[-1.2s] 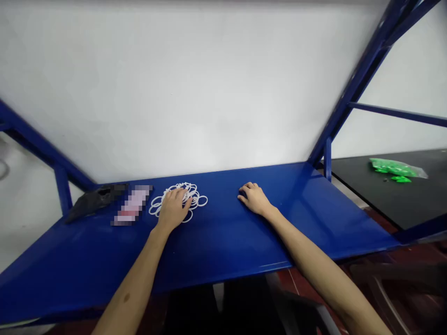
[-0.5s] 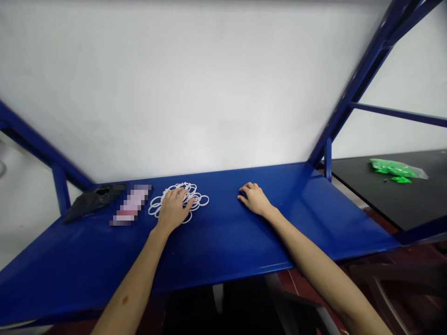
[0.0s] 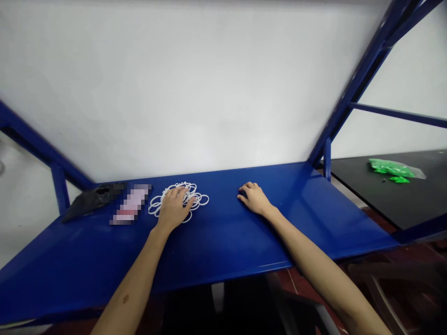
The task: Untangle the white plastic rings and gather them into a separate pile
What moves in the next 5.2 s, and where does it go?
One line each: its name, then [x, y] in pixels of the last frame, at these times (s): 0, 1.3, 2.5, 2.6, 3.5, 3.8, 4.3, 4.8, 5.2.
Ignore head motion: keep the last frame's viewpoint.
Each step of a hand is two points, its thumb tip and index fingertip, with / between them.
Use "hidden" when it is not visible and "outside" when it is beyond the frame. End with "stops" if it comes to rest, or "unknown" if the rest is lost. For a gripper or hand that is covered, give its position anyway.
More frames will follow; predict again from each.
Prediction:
white plastic ring: [204, 200] [204, 200] [204, 200] [204, 200] [215, 199] [218, 202] [217, 202] [218, 205] [219, 208]
left hand: [194, 197]/[189, 189] [194, 198]/[190, 190] [197, 198]/[196, 201] [197, 198]/[197, 201] [212, 206]/[217, 204] [217, 211]/[222, 208] [212, 202]/[214, 198] [214, 204]/[216, 204] [214, 207]/[216, 209]
right hand: [239, 195]/[239, 191] [239, 196]/[239, 191] [239, 196]/[239, 191] [239, 196]/[239, 191] [224, 199]/[223, 195] [222, 200]/[223, 200] [223, 202]/[223, 202] [221, 205]/[221, 205] [223, 205]/[221, 210]

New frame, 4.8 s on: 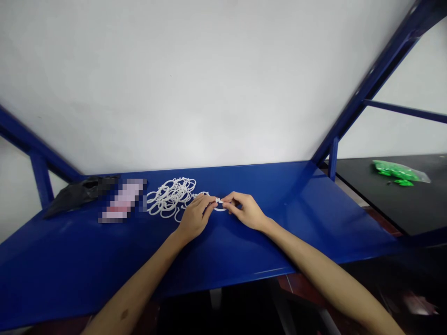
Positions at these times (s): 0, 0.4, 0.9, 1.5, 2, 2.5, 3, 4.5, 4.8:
white plastic ring: [220, 205] [221, 208] [221, 211] [245, 194] stops
white plastic ring: hidden hidden hidden [208, 200] [210, 202] [218, 204] [219, 210] [243, 188] [243, 188]
left hand: [215, 203]/[217, 203] [215, 207]/[217, 208] [217, 208]/[217, 212] [205, 202]/[203, 198] [209, 208]/[207, 204] [218, 210]/[216, 198] [213, 203]/[215, 209] [214, 204]/[219, 199] [216, 203]/[217, 205]
right hand: [223, 204]/[222, 204] [225, 205]/[222, 209] [224, 208]/[221, 212] [245, 188]/[244, 182] [226, 207]/[223, 197] [224, 203]/[222, 199] [223, 208]/[219, 209] [226, 200]/[224, 195] [223, 205]/[222, 206]

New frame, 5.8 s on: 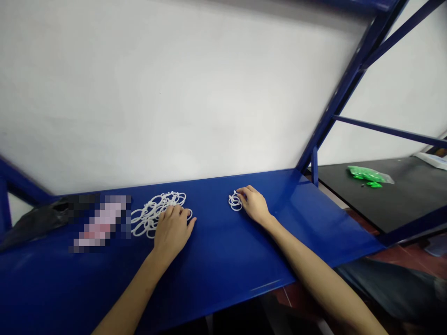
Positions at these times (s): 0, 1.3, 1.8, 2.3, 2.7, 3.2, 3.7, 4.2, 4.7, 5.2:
white plastic ring: [186, 214] [214, 220] [215, 228] [231, 201] hidden hidden hidden hidden hidden hidden
left hand: [194, 216]/[190, 216] [209, 217]/[209, 218] [208, 222]/[209, 229] [191, 210]/[191, 204] [176, 210]/[177, 203] [185, 206]/[184, 201] [210, 227]/[214, 217] [201, 221]/[205, 211] [207, 222]/[205, 213] [209, 225]/[210, 212]
right hand: [239, 195]/[236, 193] [215, 217]/[215, 219] [216, 223]/[215, 229] [231, 200]/[228, 199] [233, 200]/[231, 196] [226, 206]/[224, 201] [215, 223]/[213, 218] [216, 227]/[213, 220] [217, 223]/[215, 224] [217, 221]/[211, 216]

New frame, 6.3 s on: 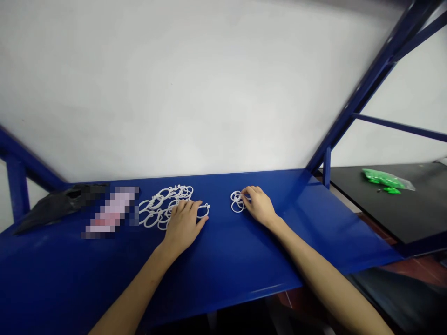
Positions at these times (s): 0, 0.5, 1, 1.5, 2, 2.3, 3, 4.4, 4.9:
white plastic ring: [203, 211] [211, 211] [217, 216] [224, 206] [236, 200] hidden hidden hidden hidden
white plastic ring: hidden hidden hidden hidden hidden hidden [211, 210] [224, 213] [221, 220]
left hand: [205, 214]/[203, 203] [212, 216]/[212, 200] [217, 223]/[218, 206] [197, 206]/[194, 197] [192, 207]/[187, 203] [191, 208]/[189, 208] [207, 209]/[207, 210] [217, 220]/[216, 206] [221, 226]/[222, 211]
right hand: [243, 196]/[242, 195] [229, 209]/[225, 202] [226, 214]/[222, 214] [232, 205]/[228, 205] [242, 195]/[241, 193] [236, 200]/[234, 196] [229, 208]/[225, 204] [228, 207]/[224, 205] [224, 212]/[222, 214]

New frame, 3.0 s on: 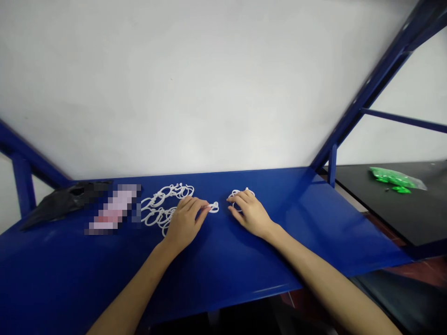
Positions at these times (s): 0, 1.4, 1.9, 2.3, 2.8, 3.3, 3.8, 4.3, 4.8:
white plastic ring: [212, 208] [226, 212] [222, 219] [217, 217] [215, 216] [243, 190] hidden hidden hidden
white plastic ring: hidden hidden hidden hidden hidden [198, 213] [204, 213] [213, 221] [215, 219]
left hand: [208, 207]/[208, 209] [218, 219]/[217, 205] [222, 225]/[223, 209] [217, 221]/[214, 210] [218, 220]/[217, 209] [206, 214]/[201, 204] [209, 211]/[210, 207] [219, 223]/[218, 206] [219, 222]/[219, 206]
right hand: [230, 207]/[226, 203] [229, 206]/[226, 203] [225, 211]/[223, 212] [223, 221]/[216, 211] [225, 217]/[223, 217] [248, 189]/[247, 188] [247, 189]/[250, 195] [222, 221]/[218, 216] [225, 218]/[222, 219]

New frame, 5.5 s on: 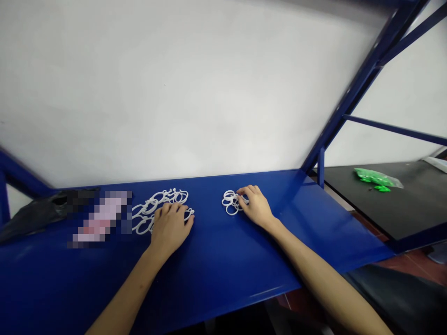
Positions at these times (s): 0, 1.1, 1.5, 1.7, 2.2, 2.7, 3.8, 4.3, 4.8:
white plastic ring: [188, 213] [212, 214] [237, 194] hidden hidden hidden hidden hidden hidden
white plastic ring: hidden hidden hidden hidden [215, 214] [209, 220] [212, 218] [232, 196] hidden
white plastic ring: hidden hidden hidden hidden [181, 196] [181, 196] [181, 196] [181, 196] [190, 205]
left hand: [191, 214]/[188, 209] [200, 211]/[197, 198] [182, 209]/[181, 209] [183, 210]/[182, 211] [207, 219]/[212, 218] [207, 220]/[207, 216] [213, 226]/[211, 209] [193, 211]/[186, 199] [192, 210]/[191, 211]
right hand: [239, 196]/[238, 195] [222, 216]/[219, 220] [242, 194]/[241, 193] [239, 197]/[239, 197] [220, 215]/[218, 198] [219, 223]/[213, 218] [221, 219]/[216, 219] [239, 196]/[236, 196] [241, 196]/[239, 196]

